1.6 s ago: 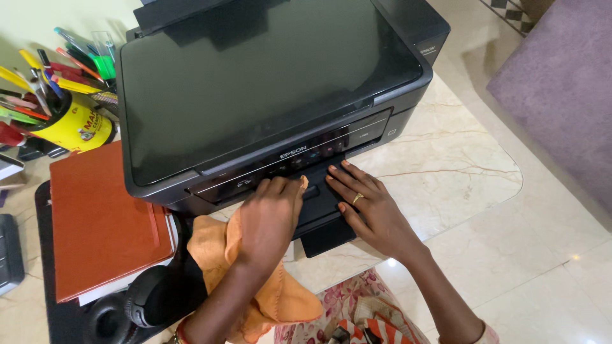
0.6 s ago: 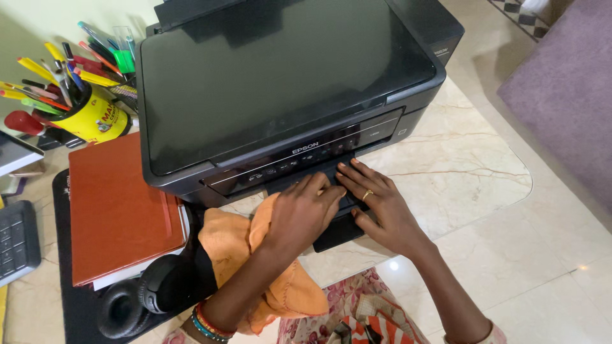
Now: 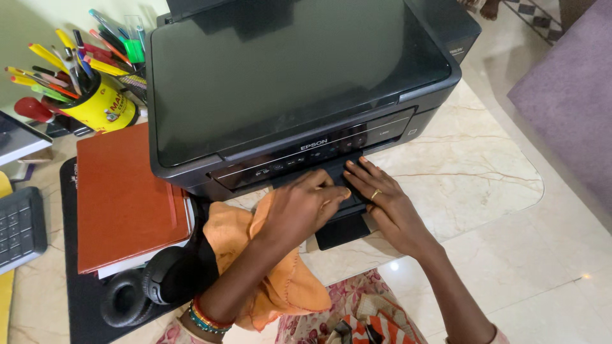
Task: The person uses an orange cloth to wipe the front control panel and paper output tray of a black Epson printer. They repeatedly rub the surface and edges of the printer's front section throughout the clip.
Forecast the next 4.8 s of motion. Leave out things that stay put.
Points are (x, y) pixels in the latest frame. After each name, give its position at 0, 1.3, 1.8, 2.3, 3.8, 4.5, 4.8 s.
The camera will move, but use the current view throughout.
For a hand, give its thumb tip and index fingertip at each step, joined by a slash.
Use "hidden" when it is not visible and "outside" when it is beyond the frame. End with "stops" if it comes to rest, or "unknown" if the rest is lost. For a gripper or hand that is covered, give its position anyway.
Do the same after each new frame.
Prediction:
orange cloth: (275, 277) (262, 275) (249, 244) (253, 243) (275, 273) (270, 271) (267, 270)
left hand: (340, 203)/(347, 193) (343, 213)/(348, 205) (353, 213)/(358, 207) (362, 209)/(367, 202) (335, 214)/(338, 206) (327, 206)/(329, 198) (320, 192)/(320, 188)
right hand: (373, 210)/(344, 173) (371, 208)/(343, 177) (371, 210)/(344, 175) (382, 210)/(364, 153) (364, 220)/(340, 186) (362, 212)/(337, 184) (348, 214)/(338, 178)

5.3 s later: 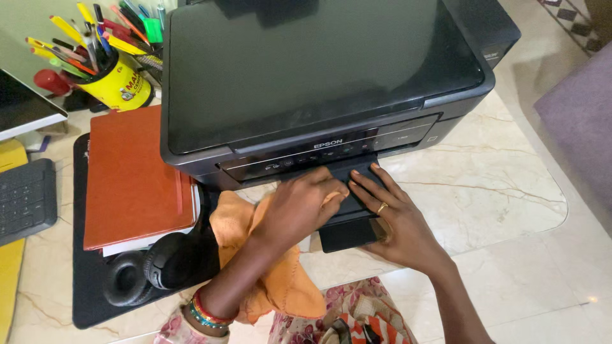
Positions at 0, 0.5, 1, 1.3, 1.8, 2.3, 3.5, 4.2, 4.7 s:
orange cloth: (275, 269) (269, 269) (269, 272) (261, 271) (259, 272) (262, 274) (266, 279) (269, 281) (270, 283)
left hand: (337, 203)/(341, 196) (317, 199)/(318, 194) (319, 202)/(316, 194) (306, 205)/(305, 198) (298, 197)/(298, 190) (295, 204)/(302, 190) (272, 209)/(291, 173) (279, 194)/(280, 176) (282, 193)/(278, 178)
right hand: (351, 249)/(348, 185) (366, 225)/(347, 183) (351, 243)/(348, 183) (363, 227)/(348, 183) stops

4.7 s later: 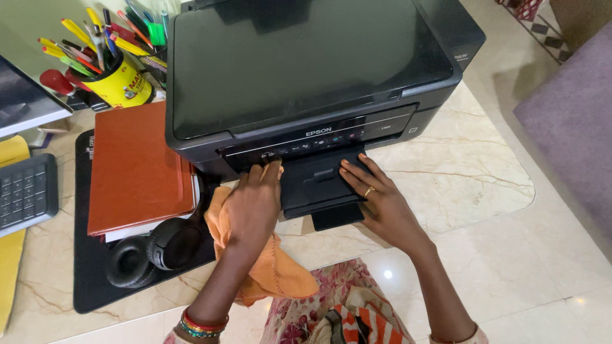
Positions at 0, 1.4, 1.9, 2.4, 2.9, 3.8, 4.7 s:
orange cloth: (265, 258) (258, 265) (261, 269) (263, 270) (266, 279) (272, 234) (268, 276)
left hand: (278, 177)/(275, 163) (284, 211)/(291, 198) (305, 209)/(306, 201) (313, 216)/(314, 207) (320, 215)/(323, 209) (364, 204)/(369, 198) (295, 220)/(294, 213)
right hand: (354, 209)/(338, 170) (348, 216)/(340, 169) (354, 215)/(341, 169) (346, 219)/(342, 170) (362, 211)/(355, 161) (362, 205)/(368, 150) (363, 209)/(354, 165)

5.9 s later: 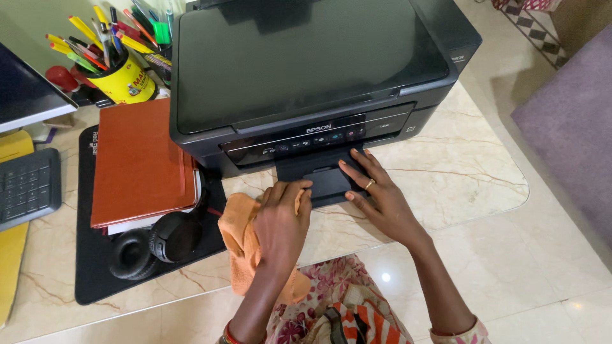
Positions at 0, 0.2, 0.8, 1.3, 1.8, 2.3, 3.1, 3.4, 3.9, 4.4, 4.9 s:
orange cloth: (249, 248) (249, 248) (276, 266) (242, 248) (257, 241) (256, 237) (258, 233) stops
left hand: (307, 194)/(307, 186) (307, 194)/(308, 184) (290, 202)/(293, 186) (313, 210)/(313, 193) (328, 179)/(326, 165) (336, 176)/(338, 174) (335, 177)/(339, 169) (339, 179)/(344, 171) (337, 175)/(341, 168) (337, 179)/(343, 171) (340, 182)/(345, 176)
right hand: (346, 195)/(340, 163) (340, 204)/(339, 166) (342, 207)/(338, 168) (344, 205)/(340, 170) (344, 205)/(347, 164) (344, 205)/(348, 164) (344, 205)/(350, 162) (344, 205)/(350, 162) (347, 205)/(349, 165) (347, 205)/(349, 165) (348, 205)/(353, 161)

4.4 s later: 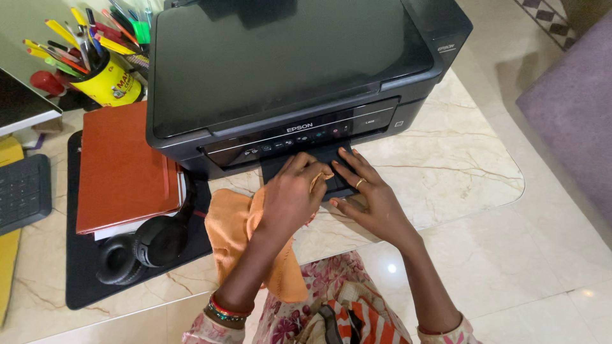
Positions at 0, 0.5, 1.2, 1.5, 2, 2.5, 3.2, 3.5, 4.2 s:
left hand: (320, 178)/(326, 170) (323, 182)/(328, 175) (326, 187)/(330, 180) (327, 188)/(331, 183) (318, 184)/(323, 179) (311, 181)/(316, 172) (307, 184)/(313, 176) (303, 182)/(309, 173) (299, 195)/(306, 186)
right hand: (331, 204)/(333, 163) (332, 204)/(337, 159) (334, 205)/(342, 154) (331, 203)/(333, 159) (328, 203)/(345, 150) (327, 203)/(328, 163) stops

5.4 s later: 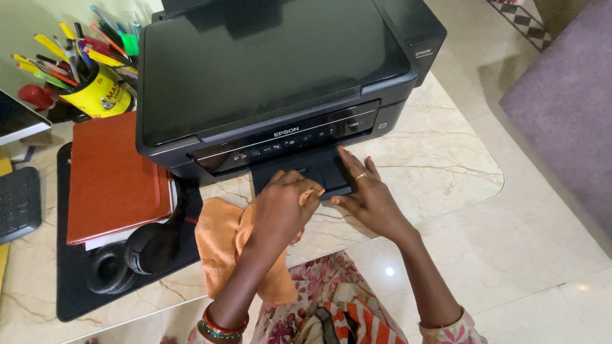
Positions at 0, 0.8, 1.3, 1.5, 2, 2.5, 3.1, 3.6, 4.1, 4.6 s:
orange cloth: (235, 244) (254, 248) (254, 248) (255, 248) (252, 248) (246, 247) (253, 250) (259, 250) (264, 251) (244, 254)
left hand: (315, 195)/(319, 188) (345, 192)/(348, 184) (347, 195)/(350, 185) (341, 203)/(350, 192) (332, 208)/(338, 199) (318, 199)/(323, 190) (325, 204)/(329, 196) (332, 204)/(335, 198) (346, 204)/(348, 195) (302, 208)/(305, 205)
right hand: (332, 202)/(343, 148) (342, 201)/(350, 141) (356, 197)/(351, 142) (358, 196)/(352, 142) (343, 202)/(333, 174) (341, 196)/(334, 176) (344, 197)/(335, 168) (352, 191)/(340, 161) (352, 199)/(344, 157) (337, 205)/(330, 178)

